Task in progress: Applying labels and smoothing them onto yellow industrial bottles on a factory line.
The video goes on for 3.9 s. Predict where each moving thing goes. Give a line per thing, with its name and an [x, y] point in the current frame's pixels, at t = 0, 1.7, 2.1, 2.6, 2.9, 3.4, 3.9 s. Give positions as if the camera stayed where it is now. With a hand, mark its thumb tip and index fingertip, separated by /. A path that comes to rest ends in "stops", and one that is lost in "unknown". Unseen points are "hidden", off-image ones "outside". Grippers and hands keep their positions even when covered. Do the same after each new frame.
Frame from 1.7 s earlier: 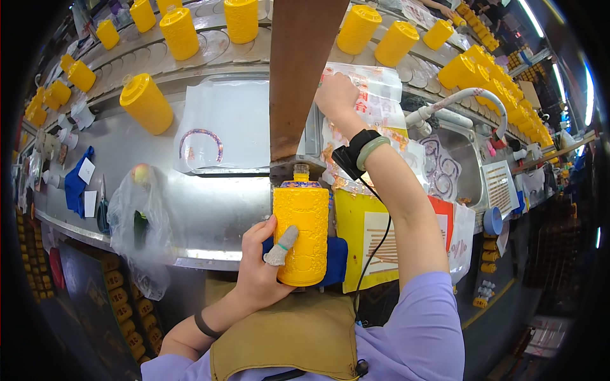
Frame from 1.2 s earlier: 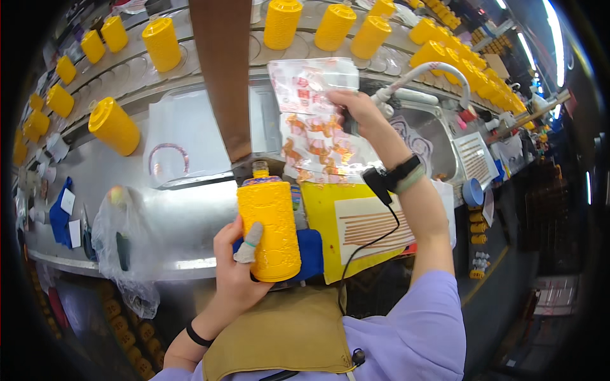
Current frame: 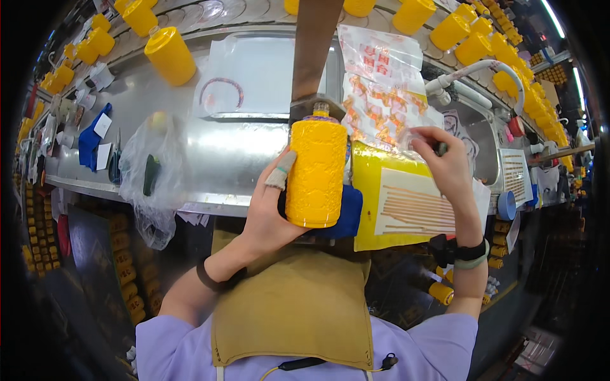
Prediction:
thin gold decal strip: hidden hidden [407, 171] [351, 211] [317, 222] stops
small dark green scraper: [441, 149] [420, 171] [424, 172] [396, 227] [362, 235] [366, 233] [365, 231]
left hand: [320, 215]/[295, 152] [305, 215]/[285, 164] [307, 213]/[287, 166] [311, 220]/[291, 170] [297, 228]/[287, 171] [294, 227]/[287, 169] unknown
right hand: [417, 141]/[416, 130] [403, 180]/[409, 166] [414, 170]/[417, 168] [365, 219]/[368, 216] [328, 227]/[332, 226] [333, 227]/[338, 226] [330, 226]/[338, 225]

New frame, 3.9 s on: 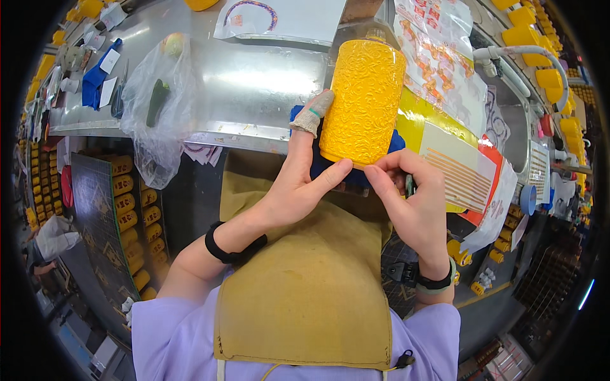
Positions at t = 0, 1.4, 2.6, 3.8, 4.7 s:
small dark green scraper: [410, 185] [416, 170] hidden hidden hidden
right hand: [371, 173]/[379, 174] [383, 156]/[391, 161] unknown

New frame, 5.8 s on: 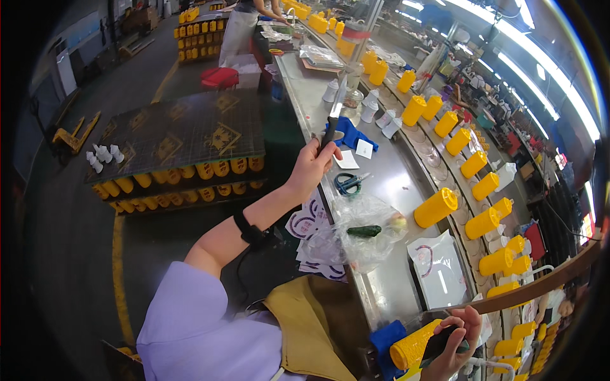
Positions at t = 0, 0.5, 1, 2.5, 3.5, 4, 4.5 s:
black-handled knife: [335, 112] [294, 156] [294, 161] hidden [183, 74] [177, 66] hidden
small dark green scraper: [443, 344] [435, 336] [428, 332] hidden hidden hidden hidden
left hand: [331, 146]/[336, 152] [298, 177]/[299, 173] [295, 179]/[294, 175] [257, 97]/[251, 91] [183, 77]/[181, 78] [179, 70]/[176, 71] [213, 63]/[215, 66]
right hand: [459, 328]/[465, 307] [455, 320]/[453, 309] [444, 315]/[440, 309] [417, 325]/[412, 319] [390, 308]/[386, 303] [391, 317]/[386, 312] [391, 328]/[384, 325]

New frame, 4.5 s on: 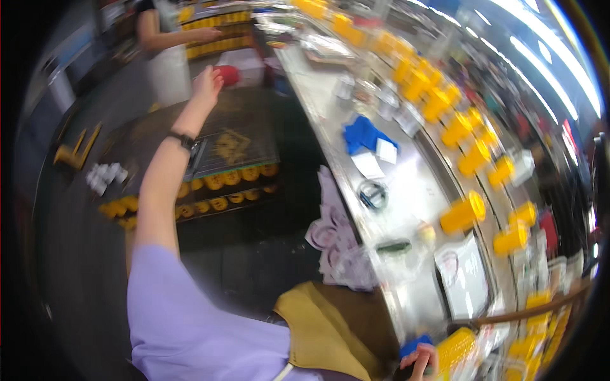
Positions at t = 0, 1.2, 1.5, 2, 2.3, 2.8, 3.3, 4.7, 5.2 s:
left hand: [209, 66]/[212, 70] [414, 366]/[426, 365] [415, 365]/[423, 366] [419, 365]/[423, 364] [416, 366]/[424, 367] [414, 363]/[422, 364] [415, 366]/[422, 369] [413, 368]/[422, 370] [415, 363]/[423, 367]
right hand: [422, 352]/[416, 348] [421, 378]/[425, 377] [423, 379]/outside stops

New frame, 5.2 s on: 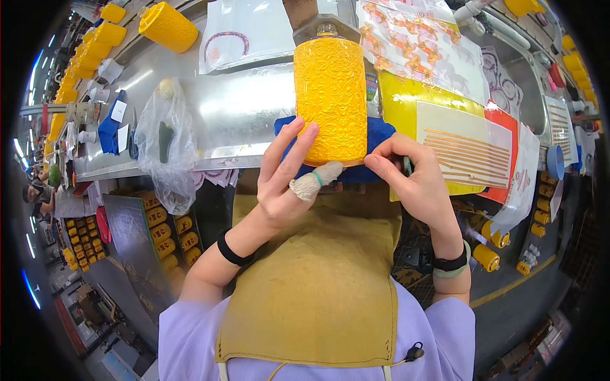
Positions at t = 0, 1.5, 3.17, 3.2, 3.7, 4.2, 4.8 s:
yellow embossed bottle with red characters: [331, 100] [333, 95] [339, 88] [338, 88] [334, 96] stops
small dark green scraper: [407, 166] [421, 153] hidden hidden hidden [401, 174] [409, 173]
left hand: [316, 162]/[327, 156] [340, 167]/[328, 166] [348, 140]/[343, 153] [349, 140]/[344, 153] [349, 177]/[341, 176] [325, 164]/[318, 155] [324, 164]/[318, 159]
right hand: [367, 161]/[376, 163] [387, 143]/[392, 154] [386, 128]/[391, 133] [386, 127]/[391, 133] [389, 145]/[390, 152] [359, 166]/[370, 167] [365, 165]/[375, 166]

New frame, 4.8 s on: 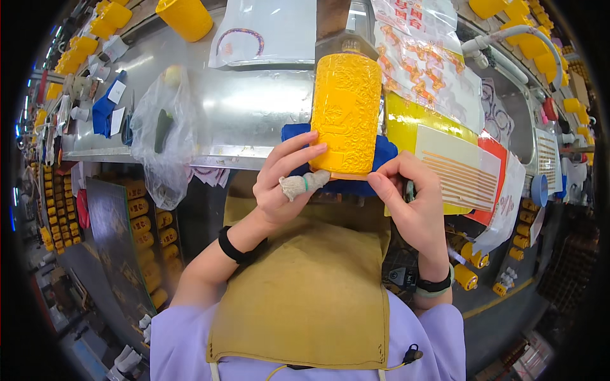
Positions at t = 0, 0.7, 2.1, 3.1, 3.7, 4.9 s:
small dark green scraper: [410, 190] [402, 188] [390, 182] [389, 188] [388, 181] hidden
left hand: [328, 175]/[325, 169] [325, 181]/[332, 169] [318, 169]/[326, 166] [310, 170]/[324, 166] [309, 169]/[325, 165] [332, 171]/[346, 171]
right hand: [370, 180]/[378, 181] [367, 179]/[375, 180] [352, 172]/[367, 167] [346, 181]/[368, 170] [346, 173]/[365, 164] [426, 155]/[407, 159]

